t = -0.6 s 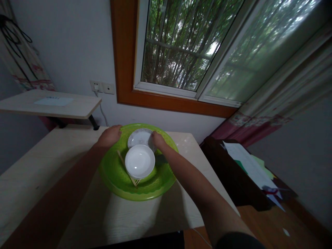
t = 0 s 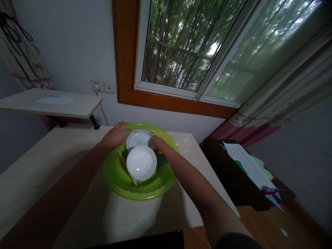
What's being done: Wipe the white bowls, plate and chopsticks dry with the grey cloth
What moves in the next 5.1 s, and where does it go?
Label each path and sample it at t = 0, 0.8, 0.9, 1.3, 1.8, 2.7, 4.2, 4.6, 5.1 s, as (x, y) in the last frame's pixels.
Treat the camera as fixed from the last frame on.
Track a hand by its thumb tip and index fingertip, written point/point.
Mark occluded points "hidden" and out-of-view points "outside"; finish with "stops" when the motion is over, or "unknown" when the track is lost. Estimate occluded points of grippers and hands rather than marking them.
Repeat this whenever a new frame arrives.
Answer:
white plate: (140, 140) (142, 140) (142, 140) (141, 142) (141, 144) (139, 148) (135, 152) stops
white bowl: (142, 163) (141, 163) (141, 163) (144, 167) (143, 172) (149, 172) (153, 136) (144, 134) (140, 138)
left hand: (127, 134)/(132, 131) (131, 142)/(135, 144) (130, 142)/(135, 144) (126, 145)/(134, 146) (129, 147)/(134, 147) (133, 142)/(135, 143) (133, 135)/(138, 127) (133, 129)/(138, 127) (132, 139)/(139, 131)
right hand: (152, 142)/(152, 140) (145, 162)/(141, 153) (146, 163)/(140, 153) (150, 166)/(137, 155) (146, 168)/(135, 159) (151, 167)/(141, 160) (154, 131)/(153, 132) (151, 136)/(148, 132) (150, 134)/(149, 135)

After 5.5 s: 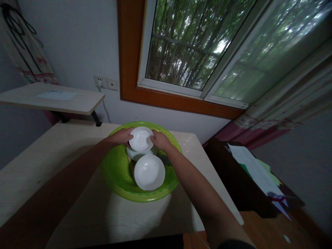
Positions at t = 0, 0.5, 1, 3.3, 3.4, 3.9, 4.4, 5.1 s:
white plate: (137, 154) (137, 154) (137, 154) (137, 154) (137, 154) (135, 158) (135, 158) (150, 146)
white bowl: (141, 139) (143, 141) (143, 143) (140, 146) stops
right hand: (151, 137)/(151, 134) (152, 139)/(152, 140) (151, 141)/(151, 143) (153, 142)/(152, 145) (153, 146)/(152, 146) (154, 150)/(153, 154) (154, 150)/(154, 155) (151, 162)/(155, 163)

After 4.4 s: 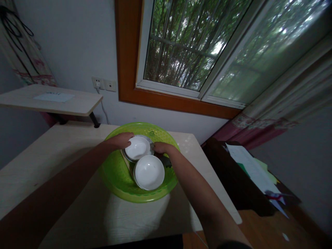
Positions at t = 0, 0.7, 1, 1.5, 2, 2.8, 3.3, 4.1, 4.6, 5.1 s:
white bowl: (149, 172) (150, 172) (150, 171) (163, 163) (157, 167) (153, 170) (153, 170) (153, 135) (142, 136) (141, 141)
white bowl: hidden hidden hidden (150, 170) (142, 173) (138, 175) (143, 173) (151, 170) stops
left hand: (129, 142)/(134, 139) (129, 142)/(134, 139) (129, 142)/(134, 139) (129, 143)/(135, 141) (128, 140)/(133, 139) (128, 139)/(132, 138) (129, 140)/(132, 137) (133, 140)/(136, 141) (134, 139)/(137, 137) (133, 133)/(134, 136)
right hand: (153, 151)/(153, 156) (150, 162)/(153, 163) (151, 167)/(150, 164) (157, 159)/(156, 159) (155, 160)/(155, 160) (153, 159)/(154, 159) (156, 157)/(158, 158) (160, 134)/(161, 140) (153, 134)/(153, 139) (151, 138)/(151, 138)

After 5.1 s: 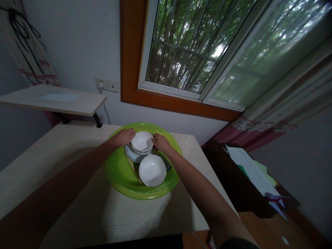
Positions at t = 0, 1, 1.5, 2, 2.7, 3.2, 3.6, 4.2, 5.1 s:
white bowl: (141, 152) (140, 153) (141, 153) (140, 152) (140, 152) (141, 151) (141, 152) (142, 152) (137, 144)
white bowl: (153, 170) (153, 170) (153, 170) (153, 170) (153, 170) (153, 170) (153, 170) (152, 171) (153, 146)
left hand: (135, 134)/(136, 137) (133, 138)/(133, 141) stops
right hand: (152, 139)/(153, 139) (151, 139)/(151, 143) (151, 143)/(150, 147) (151, 142)/(148, 145) (151, 136)/(150, 145) (156, 132)/(155, 142) (152, 156)/(156, 159) (154, 166)/(155, 167) (155, 144)/(152, 142)

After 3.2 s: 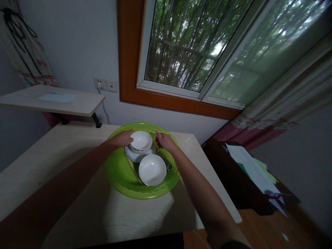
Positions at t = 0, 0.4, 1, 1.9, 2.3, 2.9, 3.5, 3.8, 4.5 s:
white bowl: (141, 151) (141, 151) (142, 151) (137, 144) (139, 150) (142, 152) stops
white bowl: (141, 140) (142, 141) (142, 141) (138, 139) (139, 141) (143, 149) stops
white bowl: (153, 170) (153, 170) (152, 170) (153, 145) (154, 133) (146, 135) (144, 138) stops
left hand: (131, 139)/(135, 135) (132, 140)/(136, 136) (133, 140)/(137, 136) (133, 140)/(138, 135) (137, 133)/(139, 133) (136, 126)/(140, 129) (136, 133)/(139, 134) (136, 132)/(139, 134) (135, 133)/(139, 129)
right hand: (156, 131)/(155, 142) (152, 156)/(156, 158) (154, 165)/(155, 167) (155, 144)/(151, 141) (160, 137)/(156, 135) (153, 138)/(150, 137) (154, 139)/(152, 138) (153, 137)/(152, 139) (153, 135)/(152, 137)

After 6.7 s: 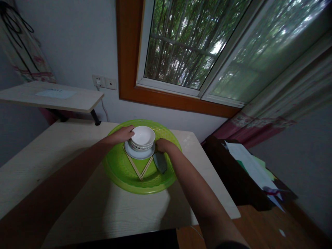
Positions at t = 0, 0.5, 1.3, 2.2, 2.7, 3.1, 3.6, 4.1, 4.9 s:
grey cloth: (160, 162) (160, 162) (160, 162) (160, 162) (160, 162) (149, 173) (162, 146) stops
pair of wooden chopsticks: (147, 165) (140, 163) (139, 160) (139, 161) (141, 164) (143, 169) (143, 169) (143, 159) (139, 166)
pair of wooden chopsticks: (134, 165) (134, 165) (134, 165) (128, 171) (127, 169) (126, 167) (125, 166) (129, 160) (129, 150)
left hand: (133, 133)/(137, 131) (133, 133)/(136, 132) (135, 132)/(137, 131) (129, 154)/(131, 154) unknown
right hand: (158, 153)/(156, 150) (161, 161)/(159, 160) (154, 163)/(149, 162) (152, 165)/(148, 163) (153, 168)/(148, 165) (159, 174)/(153, 170) (171, 139)/(166, 138) (157, 163)/(154, 162) (156, 166)/(153, 168)

